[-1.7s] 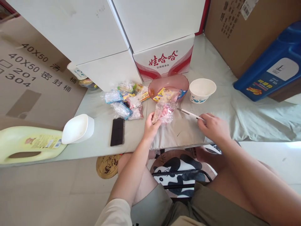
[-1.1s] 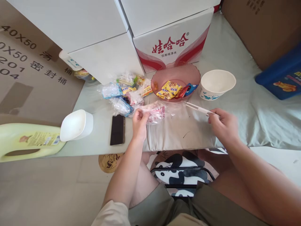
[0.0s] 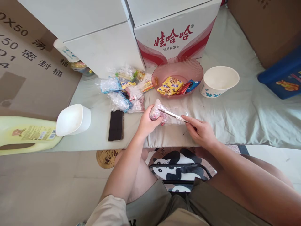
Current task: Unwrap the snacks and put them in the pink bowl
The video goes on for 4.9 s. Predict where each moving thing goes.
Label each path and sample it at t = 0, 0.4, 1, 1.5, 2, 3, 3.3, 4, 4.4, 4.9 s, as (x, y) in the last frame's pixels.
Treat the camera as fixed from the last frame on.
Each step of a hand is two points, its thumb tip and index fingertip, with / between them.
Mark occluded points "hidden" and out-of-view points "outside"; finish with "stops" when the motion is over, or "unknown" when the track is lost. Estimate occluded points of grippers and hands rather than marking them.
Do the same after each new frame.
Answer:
red snack packet: (158, 115) (159, 115) (159, 117) (159, 117) (162, 115) (169, 120) (167, 119) (170, 121) stops
clear plastic wrap: (162, 116) (164, 116) (164, 118) (163, 118) (166, 116) (171, 122) (168, 118) (164, 115) (162, 116) (166, 118)
white utility knife: (175, 116) (175, 116) (175, 118) (175, 117) (194, 111) stops
left hand: (163, 118)/(158, 106) (163, 118)/(157, 106) (162, 118)/(158, 108) (162, 118)/(157, 108) (166, 121)/(158, 105) (166, 116)/(163, 107) (162, 110)/(160, 109) (156, 110)/(153, 108) (152, 110)/(153, 111) (160, 114)/(159, 116)
right hand: (187, 124)/(180, 118) (188, 123)/(181, 117) (188, 124)/(180, 117) (188, 124)/(180, 118) (203, 116)/(196, 114) (183, 125)/(178, 118) (186, 126)/(179, 124) (178, 125)/(178, 123) (179, 125)/(177, 118) (180, 125)/(177, 120)

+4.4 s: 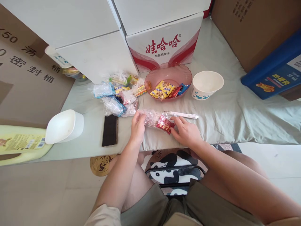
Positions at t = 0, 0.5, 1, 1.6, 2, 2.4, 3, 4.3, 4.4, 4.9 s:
red snack packet: (165, 124) (164, 126) (165, 126) (165, 127) (165, 127) (166, 128) (166, 129) (171, 124) (171, 123) (173, 119)
clear plastic wrap: (156, 119) (160, 121) (161, 121) (162, 122) (163, 122) (163, 123) (164, 124) (162, 120) stops
left hand: (145, 114)/(147, 115) (154, 117)/(153, 119) (155, 120)/(154, 121) (156, 121)/(155, 121) (156, 121)/(156, 121) (157, 122)/(156, 121) (157, 123)/(157, 123) (159, 120)/(163, 114) (162, 123)/(164, 113) (158, 115)/(159, 114)
right hand: (172, 127)/(170, 121) (173, 127)/(170, 123) (174, 128)/(170, 124) (174, 128)/(173, 127) (174, 129)/(174, 129) (174, 129)/(172, 128) (175, 130)/(172, 128) (170, 130)/(173, 117) (171, 128)/(173, 119) (174, 124)/(175, 114)

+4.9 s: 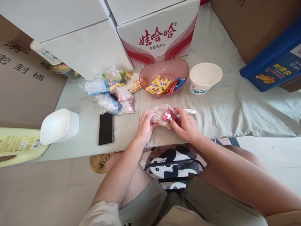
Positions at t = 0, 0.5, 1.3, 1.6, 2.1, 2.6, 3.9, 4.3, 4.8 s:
red snack packet: (169, 116) (172, 114) (172, 115) (176, 116) (166, 118) (172, 80) (159, 77) stops
clear plastic wrap: (160, 116) (164, 108) (161, 109) (162, 106) (133, 108) (127, 109) (167, 123) (162, 120) (161, 120)
left hand: (154, 111)/(155, 111) (163, 121)/(159, 111) (156, 111)/(157, 112) (158, 115)/(153, 116) (117, 102)/(118, 111) (122, 105)/(121, 112) (164, 124)/(158, 118) (136, 115)/(132, 110) (147, 117)/(138, 109)
right hand: (170, 120)/(172, 110) (166, 126)/(171, 106) (169, 119)/(168, 108) (177, 110)/(163, 111) (164, 114)/(160, 114) (178, 76)/(180, 63) (173, 119)/(172, 124) (185, 107)/(190, 96) (173, 119)/(172, 106)

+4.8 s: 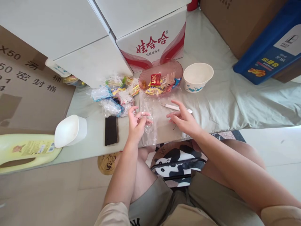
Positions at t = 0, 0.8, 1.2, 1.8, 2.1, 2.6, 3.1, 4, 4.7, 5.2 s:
clear plastic wrap: (159, 118) (159, 123) (159, 124) (157, 120) (157, 121) (159, 125) (159, 119) (166, 122) (165, 122) (172, 143)
left hand: (147, 116)/(138, 110) (129, 112)/(124, 113) (126, 111)/(122, 111) (134, 112)/(130, 112) (138, 113)/(134, 114) (140, 113)/(135, 115) (131, 111)/(128, 112) (141, 117)/(140, 114) (135, 111)/(132, 115) (156, 119)/(155, 123)
right hand: (171, 116)/(169, 105) (179, 111)/(177, 104) (178, 110)/(176, 108) (176, 113)/(176, 113) (176, 114)/(175, 115) (175, 114)/(174, 115) (182, 105)/(182, 109) (190, 103)/(189, 104) (197, 95)/(194, 99) (167, 141)/(161, 136)

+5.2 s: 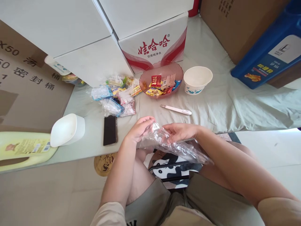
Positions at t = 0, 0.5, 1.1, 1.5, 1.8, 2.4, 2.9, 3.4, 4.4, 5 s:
clear plastic wrap: (172, 143) (167, 119) (166, 123) (163, 123) (164, 122) (164, 129) (162, 129) (161, 125) (163, 123) (167, 113)
left hand: (157, 119)/(155, 123) (141, 109)/(158, 113) (155, 116)/(149, 117) (154, 117)/(150, 115) (149, 119)/(148, 118) (143, 111)/(150, 119) (151, 115)/(150, 113) (153, 120)/(144, 105) (149, 117)/(148, 117) (165, 116)/(161, 109)
right hand: (167, 141)/(161, 136) (167, 116)/(168, 118) (166, 116)/(167, 117) (166, 121)/(162, 115) (169, 118)/(168, 113) (172, 113)/(176, 120) (167, 119)/(168, 117) (166, 123)/(166, 108) (172, 116)/(170, 115) (169, 118)/(171, 117)

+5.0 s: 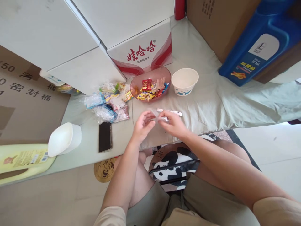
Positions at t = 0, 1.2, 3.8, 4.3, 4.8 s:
blue snack packet in plastic wrap: (105, 113) (105, 113) (105, 113) (103, 116) (130, 110)
right hand: (158, 122)/(160, 120) (155, 123)/(151, 122) unknown

